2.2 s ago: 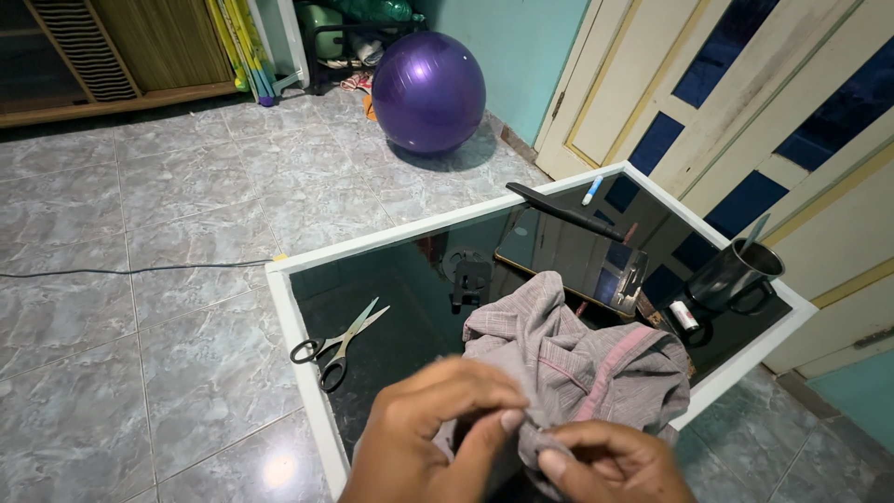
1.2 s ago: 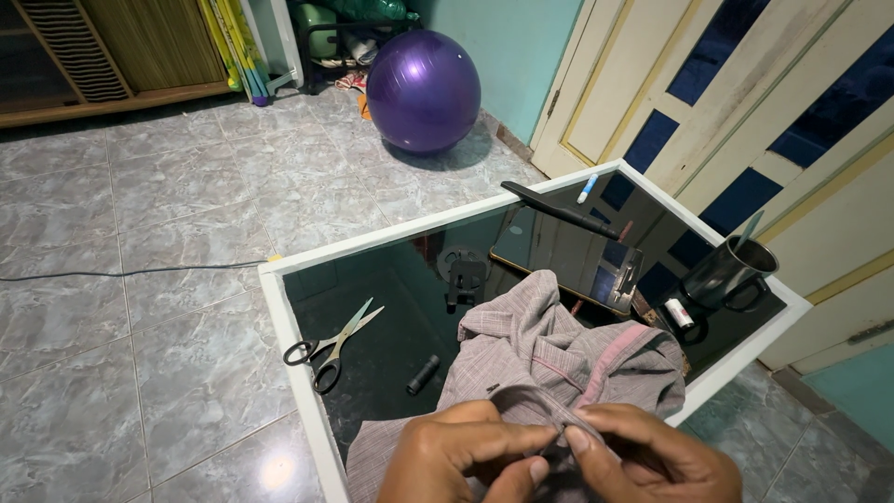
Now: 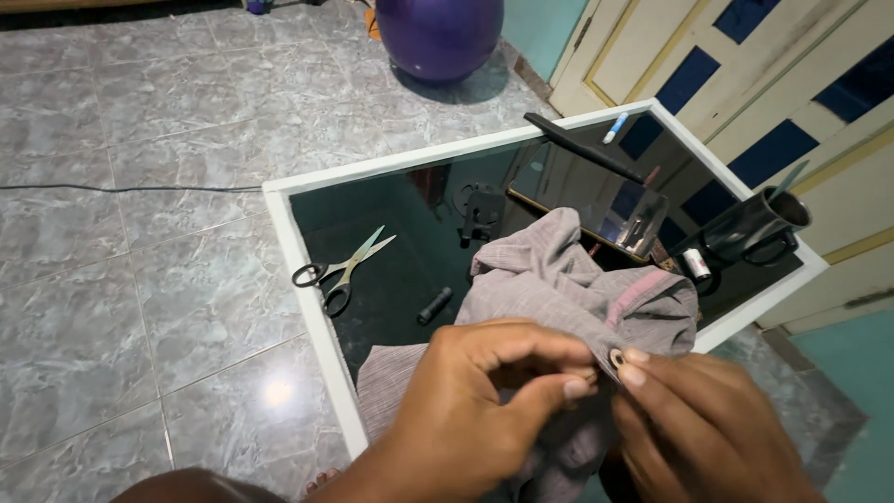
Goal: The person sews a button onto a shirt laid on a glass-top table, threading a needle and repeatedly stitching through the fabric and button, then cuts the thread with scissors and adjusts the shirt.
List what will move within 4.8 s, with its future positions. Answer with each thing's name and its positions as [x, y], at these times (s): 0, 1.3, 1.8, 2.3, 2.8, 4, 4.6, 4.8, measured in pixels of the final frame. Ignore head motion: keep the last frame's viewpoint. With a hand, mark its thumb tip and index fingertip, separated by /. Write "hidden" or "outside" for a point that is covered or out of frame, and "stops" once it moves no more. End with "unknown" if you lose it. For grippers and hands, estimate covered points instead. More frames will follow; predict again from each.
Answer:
grey shirt with pink trim: [559, 319] [564, 373] [559, 376] [550, 359] [546, 346] [586, 315] stops
sewing needle with thread: [598, 374] [529, 282] [371, 173] [392, 203] [461, 247] [574, 332] stops
small round beige button: [617, 359] hidden hidden [589, 320] [573, 313] [568, 329] [565, 330] [562, 334]
left hand: [576, 388]/[586, 372] [528, 275]/[528, 284] [355, 162]/[370, 173] [379, 215]/[381, 198] [451, 253]/[473, 244] [553, 332]/[565, 320] [545, 342]/[566, 325] [546, 344]/[565, 328]
right hand: [609, 408]/[622, 372] [562, 317]/[546, 294] [560, 336]/[548, 303] [592, 340]/[597, 308] [578, 342]/[584, 308] [569, 347]/[582, 312] [565, 351]/[576, 317] [567, 356]/[577, 319]

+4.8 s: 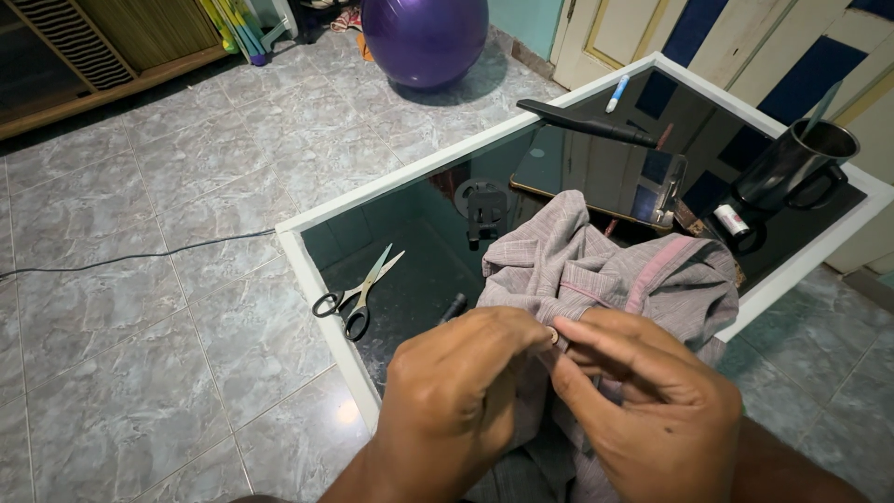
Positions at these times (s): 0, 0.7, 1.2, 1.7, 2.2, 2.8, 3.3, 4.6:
grey shirt with pink trim: [573, 310] [566, 314] [561, 324] [564, 323] [554, 341] [542, 343] [538, 343] [558, 335]
sewing needle with thread: [549, 340] [544, 355] [541, 363] [512, 330] [480, 293] [269, 236] [241, 223] [539, 351]
left hand: [525, 353]/[536, 335] [582, 395]/[525, 296] [507, 362]/[508, 329] [532, 362]/[536, 340] [472, 290]/[479, 292] [241, 211]/[257, 218] [220, 208]/[234, 217] [529, 368]/[532, 348]
right hand: [562, 359]/[565, 318] [578, 347]/[557, 312] [567, 347]/[574, 334] [570, 339]/[559, 340] [546, 340]/[533, 313] [549, 347]/[543, 305] [546, 347]/[537, 315] [569, 340]/[558, 326]

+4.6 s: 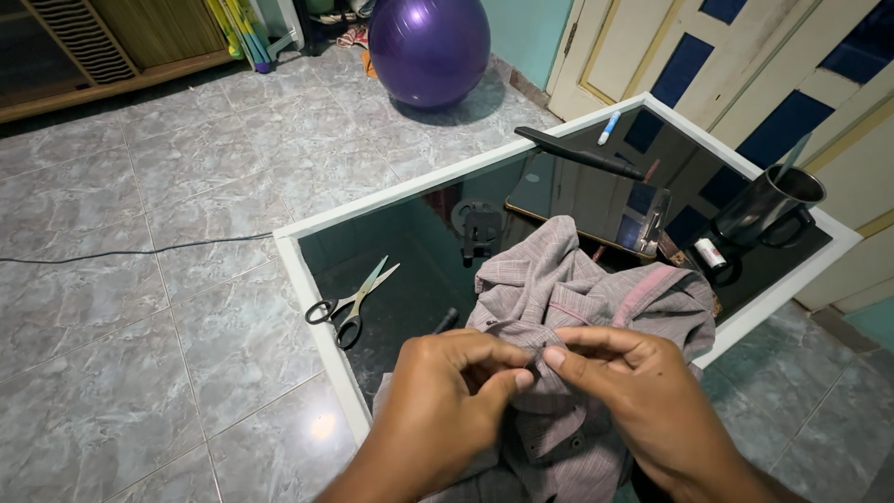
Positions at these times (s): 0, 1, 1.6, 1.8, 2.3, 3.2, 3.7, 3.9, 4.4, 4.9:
grey shirt with pink trim: [552, 349] [552, 350] [555, 339] [562, 332] [564, 329] [566, 337] [546, 349] [534, 359] stops
sewing needle with thread: [534, 363] [532, 358] [545, 361] hidden hidden [546, 331] [411, 274] [354, 251] [338, 247] [396, 276]
small round beige button: hidden hidden hidden hidden [582, 375] [555, 361] [534, 380] [553, 372] [583, 330] [631, 327]
left hand: [524, 379]/[527, 360] [523, 374]/[525, 367] [536, 375]/[539, 366] [550, 376]/[550, 370] [554, 386]/[559, 376] [531, 351]/[535, 344] [463, 300]/[478, 316] [334, 237]/[360, 255] [315, 234]/[340, 248] [369, 283]/[389, 288]
right hand: [562, 354]/[552, 341] [560, 368]/[549, 348] [569, 371]/[569, 349] [582, 395]/[583, 357] [597, 426]/[584, 392] [576, 369]/[587, 355] [582, 399]/[549, 365] [578, 364]/[577, 360] [599, 352]/[598, 341] [607, 343]/[644, 318]

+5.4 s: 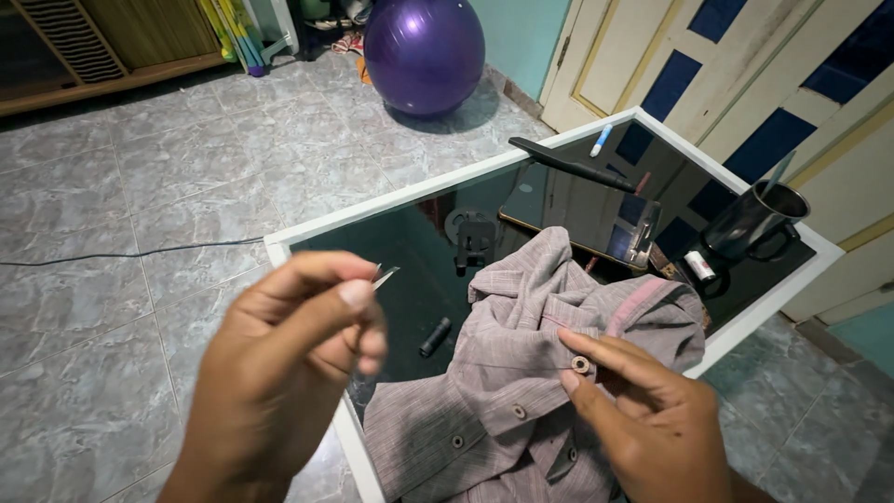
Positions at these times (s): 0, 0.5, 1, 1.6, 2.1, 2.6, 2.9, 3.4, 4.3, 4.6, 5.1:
grey shirt with pink trim: [524, 370] [545, 371] [550, 347] [547, 347] [547, 345] [551, 339] [554, 341] [554, 351] [553, 354] [532, 370] [530, 372]
sewing needle with thread: [383, 277] [521, 361] hidden hidden hidden hidden hidden hidden hidden hidden [297, 258]
small round beige button: [581, 365] [560, 374] [544, 381] [540, 384] [542, 387] [541, 381] [541, 377] [541, 371] hidden hidden hidden
left hand: [352, 288]/[374, 273] [503, 373]/[522, 352] [530, 410]/[538, 396] [522, 405]/[528, 390] [523, 409]/[529, 391] [512, 410]/[525, 393] [534, 399]/[534, 372] [505, 406]/[504, 395] [489, 417]/[523, 392] [417, 325]/[428, 339] [283, 245]/[292, 252]
right hand: [573, 386]/[572, 337] [560, 402]/[553, 350] [554, 413]/[548, 355] [547, 414]/[547, 353] [540, 416]/[541, 355] [536, 426]/[537, 361] [540, 424]/[538, 355] [568, 392]/[549, 348] [539, 388]/[531, 394] [531, 367]/[529, 387] [545, 363]/[535, 363]

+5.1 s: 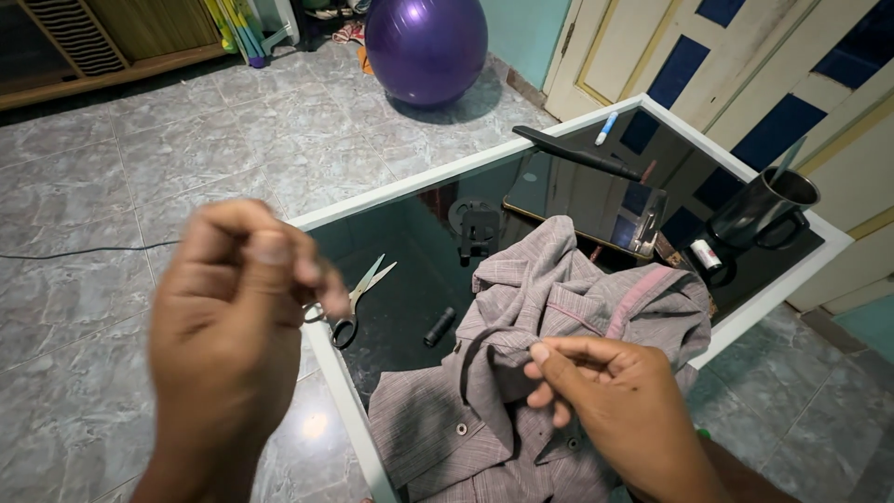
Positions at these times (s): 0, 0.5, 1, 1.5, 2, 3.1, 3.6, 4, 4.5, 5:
grey shirt with pink trim: [528, 361] [552, 345] [547, 348] [542, 349] [542, 350] [560, 339] [557, 340] stops
sewing needle with thread: [291, 245] [540, 384] [525, 369] [525, 366] [527, 367] hidden hidden hidden hidden [554, 401]
small round beige button: hidden hidden hidden hidden hidden hidden [558, 384] [567, 401] [572, 402] [560, 408]
left hand: [277, 231]/[286, 238] [529, 397]/[533, 391] [512, 382]/[516, 367] [513, 384]/[517, 368] [512, 386]/[521, 374] [542, 396]/[534, 376] [532, 398]/[536, 369] [544, 406]/[550, 380] [545, 411]/[555, 379] [541, 413]/[547, 396]
right hand: [542, 351]/[533, 352] [546, 362]/[541, 345] [554, 370]/[549, 350] [556, 373]/[544, 353] [556, 376]/[549, 355] [567, 424]/[568, 389] [570, 428]/[567, 400] [585, 452]/[573, 415] [582, 445]/[573, 413] [571, 443]/[575, 407]

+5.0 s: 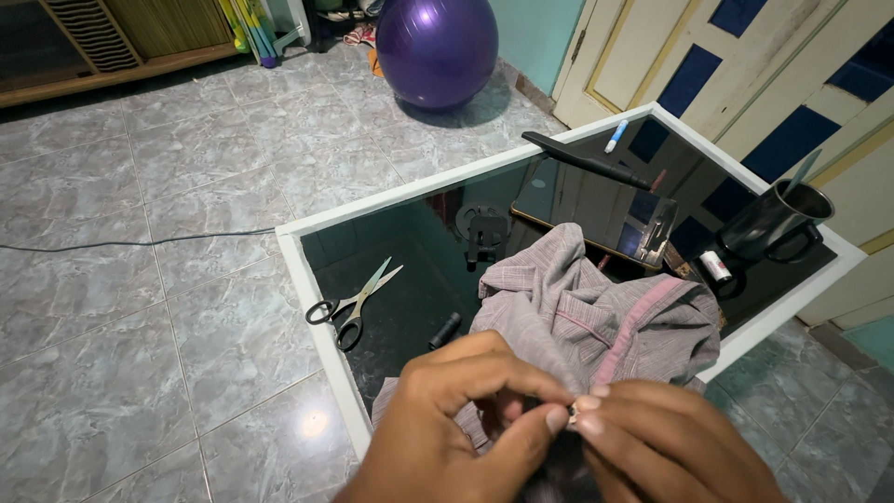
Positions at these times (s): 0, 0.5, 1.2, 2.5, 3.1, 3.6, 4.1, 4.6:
grey shirt with pink trim: [570, 349] [568, 352] [568, 353] [543, 369] [556, 365] [572, 342] stops
sewing needle with thread: [571, 409] [539, 372] [509, 350] [401, 271] [531, 352] [568, 382] [563, 378] [560, 380]
small round beige button: [574, 415] [549, 399] [517, 403] [568, 374] [580, 370] [575, 386] [568, 386] [563, 391]
left hand: [558, 421]/[564, 404] [535, 374]/[533, 379] [510, 332]/[506, 347] [389, 270]/[393, 275] [507, 363]/[526, 344] [553, 390]/[564, 369] [537, 381]/[554, 362] [533, 381]/[551, 366]
right hand: [584, 452]/[591, 415] [568, 400]/[568, 398] [554, 448]/[542, 412] [575, 391]/[567, 356] [588, 398]/[582, 353] [581, 410]/[580, 363] [577, 418]/[576, 361] [569, 427]/[572, 368]

